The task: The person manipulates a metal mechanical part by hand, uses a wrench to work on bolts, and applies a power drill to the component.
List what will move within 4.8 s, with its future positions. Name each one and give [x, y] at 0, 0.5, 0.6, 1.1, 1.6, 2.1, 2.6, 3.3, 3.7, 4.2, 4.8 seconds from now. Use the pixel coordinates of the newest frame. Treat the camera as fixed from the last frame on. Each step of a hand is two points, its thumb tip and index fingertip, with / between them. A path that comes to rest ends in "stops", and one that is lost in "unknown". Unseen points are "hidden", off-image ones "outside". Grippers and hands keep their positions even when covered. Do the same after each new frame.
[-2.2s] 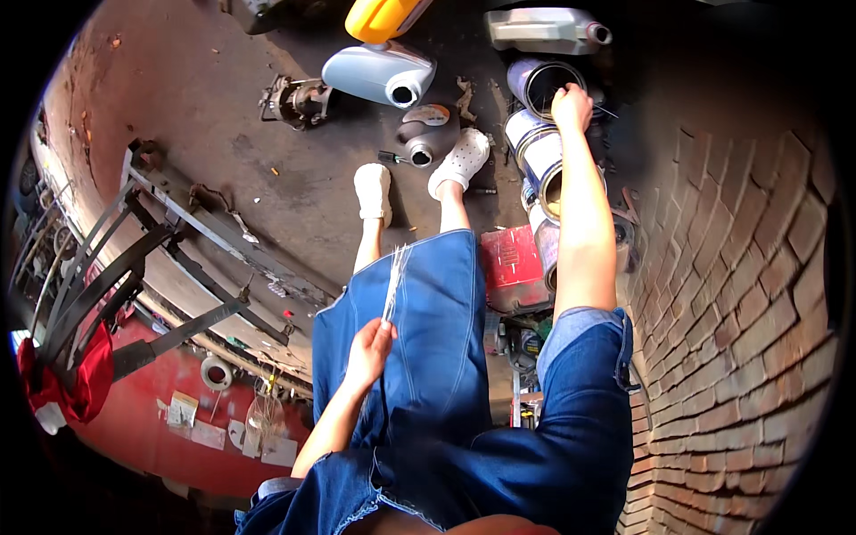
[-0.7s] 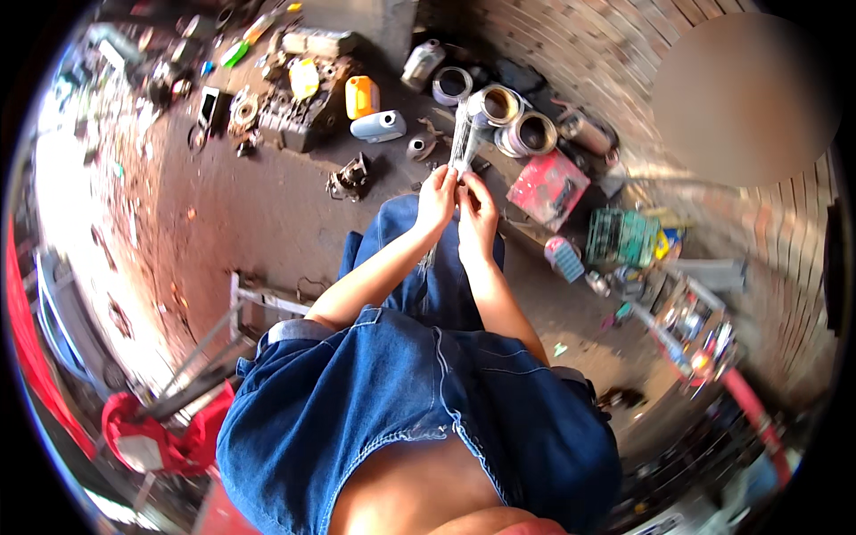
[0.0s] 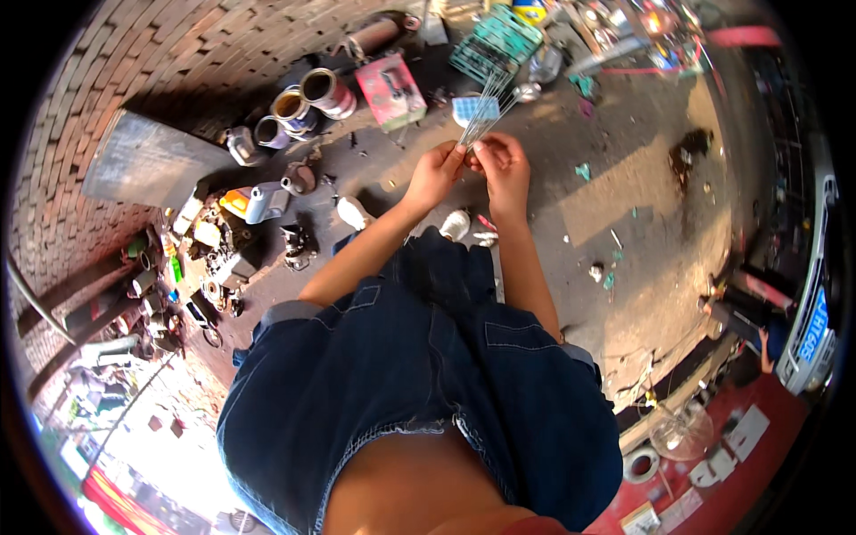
bundle of thin metal wires: [479, 123] [616, 159] [615, 149] [665, 160] [631, 31] [685, 91] [699, 71] [725, 99] [717, 53] [717, 75] [739, 63]
left hand: [462, 146]/[470, 161] [593, 176]/[585, 185] [599, 161]/[600, 174] [659, 149]/[650, 151] [632, 38]/[633, 46] [673, 94]/[666, 93] [696, 75]/[690, 78] [720, 88]/[708, 88] [708, 52]/[707, 61] [717, 74]/[705, 72] [735, 57]/[728, 60]
right hand: [479, 145]/[486, 139] [611, 179]/[609, 177] [618, 174]/[616, 172] [660, 160]/[658, 156] [716, 154]/[715, 157] [700, 91]/[701, 93] [699, 88]/[689, 90] [722, 90]/[717, 87] [718, 65]/[715, 61] [722, 73]/[718, 72] [729, 68]/[728, 65]

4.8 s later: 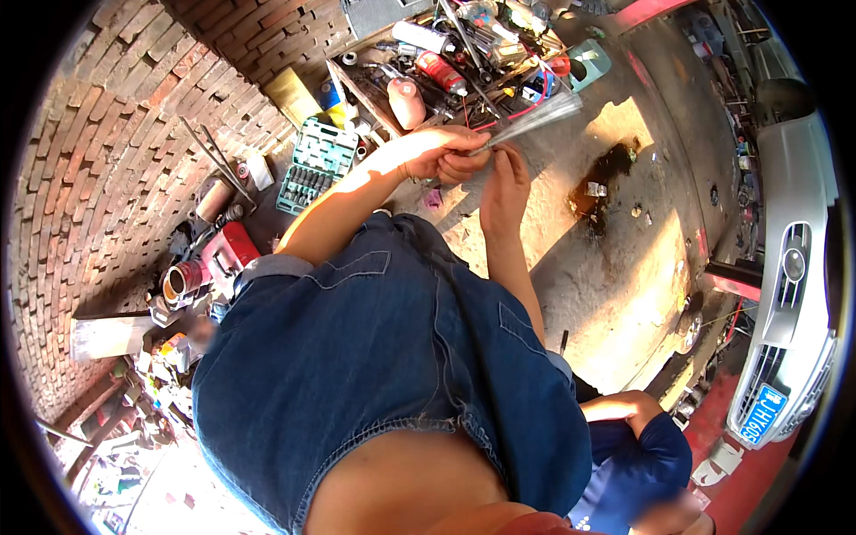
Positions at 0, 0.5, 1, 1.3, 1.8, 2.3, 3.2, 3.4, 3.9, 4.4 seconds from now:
bundle of thin metal wires: [515, 130] [504, 158] [474, 146] [468, 161] [484, 182] [502, 142] [567, 235] [555, 184] [561, 189] [560, 104]
left hand: [484, 135]/[456, 164] [479, 158]/[462, 188] [458, 150]/[441, 159] [457, 167]/[452, 165] [475, 190]/[470, 202] [482, 153]/[497, 143] [548, 238]/[548, 240] [551, 192]/[550, 182] [545, 182]/[552, 186] [539, 112]/[557, 104]
right hand: [492, 157]/[491, 149] [498, 162]/[498, 150] [466, 173]/[468, 172] [479, 175]/[478, 174] [503, 163]/[492, 166] [477, 158]/[474, 155] [560, 228]/[557, 229] [547, 203]/[541, 200] [554, 185]/[550, 188] [552, 111]/[544, 115]

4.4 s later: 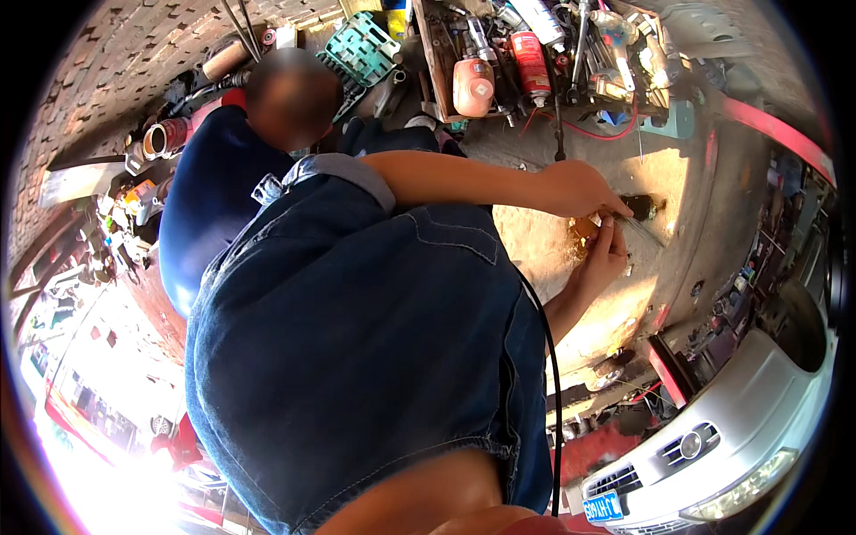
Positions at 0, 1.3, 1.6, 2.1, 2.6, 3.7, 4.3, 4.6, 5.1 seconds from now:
bundle of thin metal wires: [625, 218] [646, 145] [548, 110] [432, 91] [442, 103] hidden hidden hidden hidden
white spray can: [540, 19] [540, 19] [540, 19] [540, 19] [540, 19] [528, 6] [475, 5] [460, 29] [458, 49]
red spray can: [531, 64] [531, 64] [531, 64] [531, 64] [531, 64] [531, 64] [513, 45] stops
left hand: [600, 210]/[622, 215] [651, 148]/[651, 129] outside [438, 49]/[445, 50] [443, 69]/[448, 68] [545, 38]/[561, 33] [472, 26]/outside [455, 37]/[441, 14] [515, 53]/[490, 38]
right hand: [613, 218]/[603, 210] [639, 163]/[655, 159] [613, 178]/[629, 169] [518, 151]/[534, 129] [458, 125]/[499, 85] [514, 105]/[536, 101] [489, 74]/[504, 70] [490, 64]/[496, 58] [509, 77]/[510, 70]

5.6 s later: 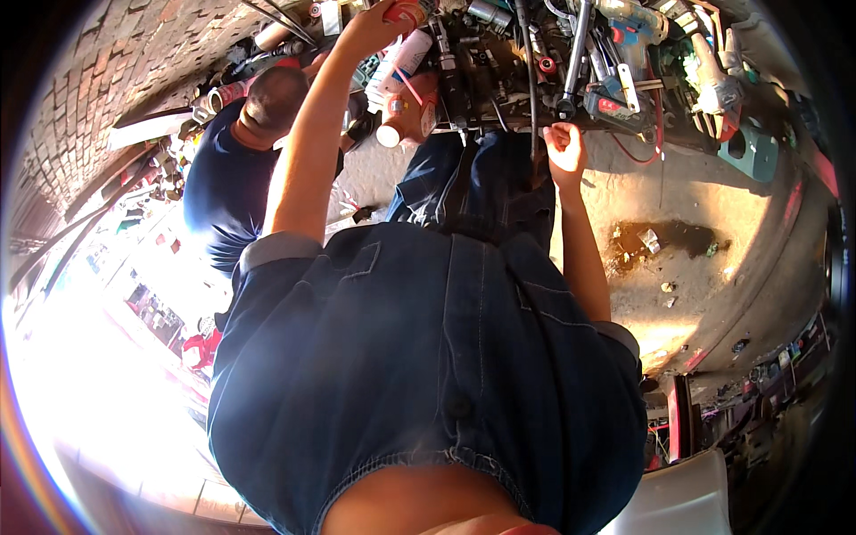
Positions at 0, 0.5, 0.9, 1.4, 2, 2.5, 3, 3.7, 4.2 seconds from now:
dark metal deep socket: hidden hidden hidden hidden hidden [590, 124] [579, 137] [479, 137] [478, 136]
left hand: [411, 23]/[422, 10] [438, 38]/[427, 6] [475, 63]/[474, 37] [495, 134]/[499, 115] [500, 141]/[500, 126] [556, 81]/[605, 65] [573, 137]/[598, 62] [478, 110]/[491, 113] [478, 108]/[486, 109]
right hand: [543, 128]/[553, 125] [517, 114]/[527, 108] [547, 103]/[568, 93] [544, 98]/[556, 88] [553, 102]/[566, 108] [566, 159]/[607, 175] [560, 175]/[589, 191] [591, 115]/[651, 120] [620, 122]/[659, 109]

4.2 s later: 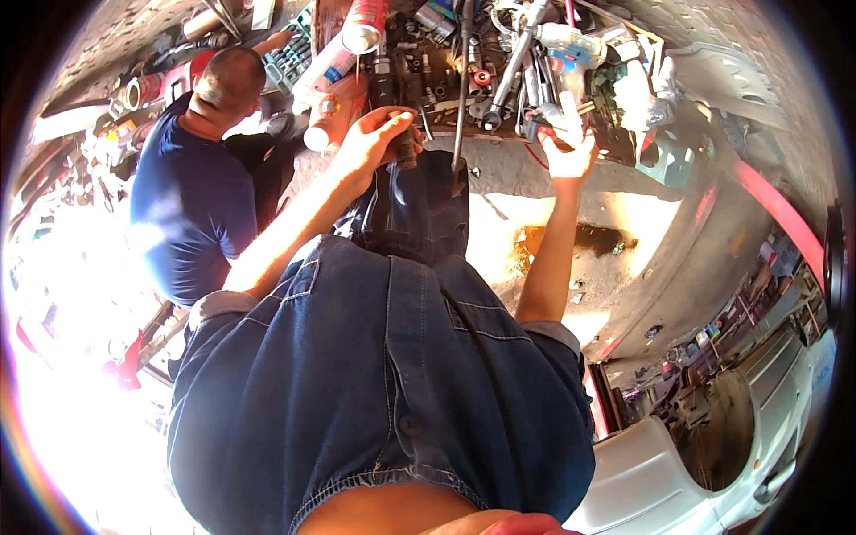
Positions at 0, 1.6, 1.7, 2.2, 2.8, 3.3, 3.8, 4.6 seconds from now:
dark metal deep socket: [404, 144] [419, 135] [418, 137] [396, 146] [418, 121] [422, 89] [424, 91] hidden
blue cordless impact driver: [570, 62] [496, 44] [468, 42] [433, 50] stops
large adjustable wrench: hidden hidden hidden hidden [555, 86] [557, 78] [574, 64] [494, 52]
left hand: [408, 116]/[414, 117] [425, 111]/[431, 111] [424, 111]/[431, 111] [401, 118]/[408, 117] [421, 102]/[421, 95] [421, 100]/[415, 75] [419, 104]/[416, 76] [495, 62]/[500, 82]
right hand: [542, 133]/[583, 123] [492, 84]/[516, 77] [471, 82]/[498, 74] [457, 85]/[462, 69] [540, 115]/[552, 106] [559, 124]/[570, 121] [582, 110]/[585, 109] [531, 93]/[550, 85]

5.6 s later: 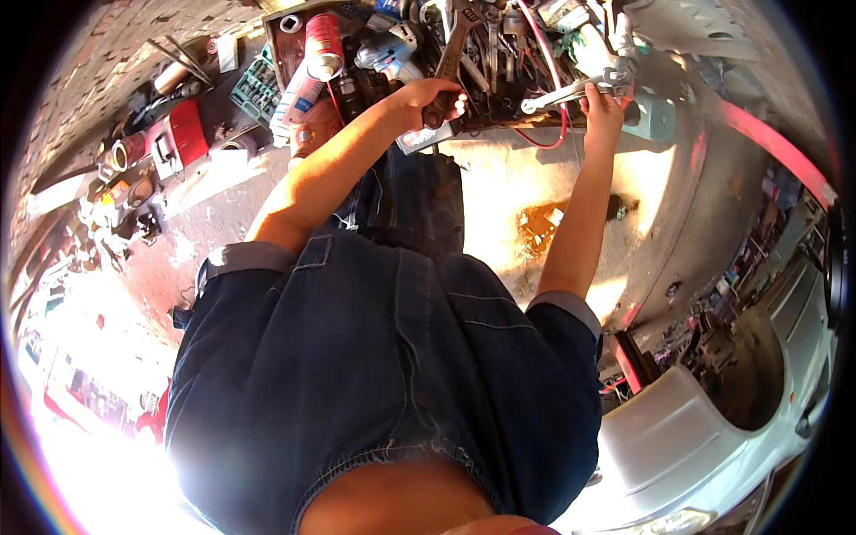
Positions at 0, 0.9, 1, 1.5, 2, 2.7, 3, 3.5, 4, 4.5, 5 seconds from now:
large adjustable wrench: [449, 63] [468, 68] [479, 81] [481, 130] [471, 131] [483, 123] [477, 119] stops
silver combination wrench: [562, 95] [468, 112] [480, 142] [483, 214] [486, 215] stops
dark-handled pliers: hidden hidden hidden hidden [522, 94] [479, 161] [482, 166] stops
left hand: [457, 83]/[462, 93] [484, 62]/[492, 73] [491, 77]/[504, 88] [482, 170]/[494, 172] [487, 155]/[497, 160] [482, 157]/[489, 162] [479, 158]/[487, 161] [484, 154]/[496, 163] stops
right hand: [586, 84]/[582, 88] [525, 104]/[517, 99] [535, 123]/[527, 119] [504, 83]/[532, 64] [524, 95]/[521, 101] [491, 188]/[499, 168] [500, 188]/[497, 146] [496, 107]/[506, 100] [540, 103]/[542, 91] [486, 87]/[496, 78] [539, 86]/[541, 97]

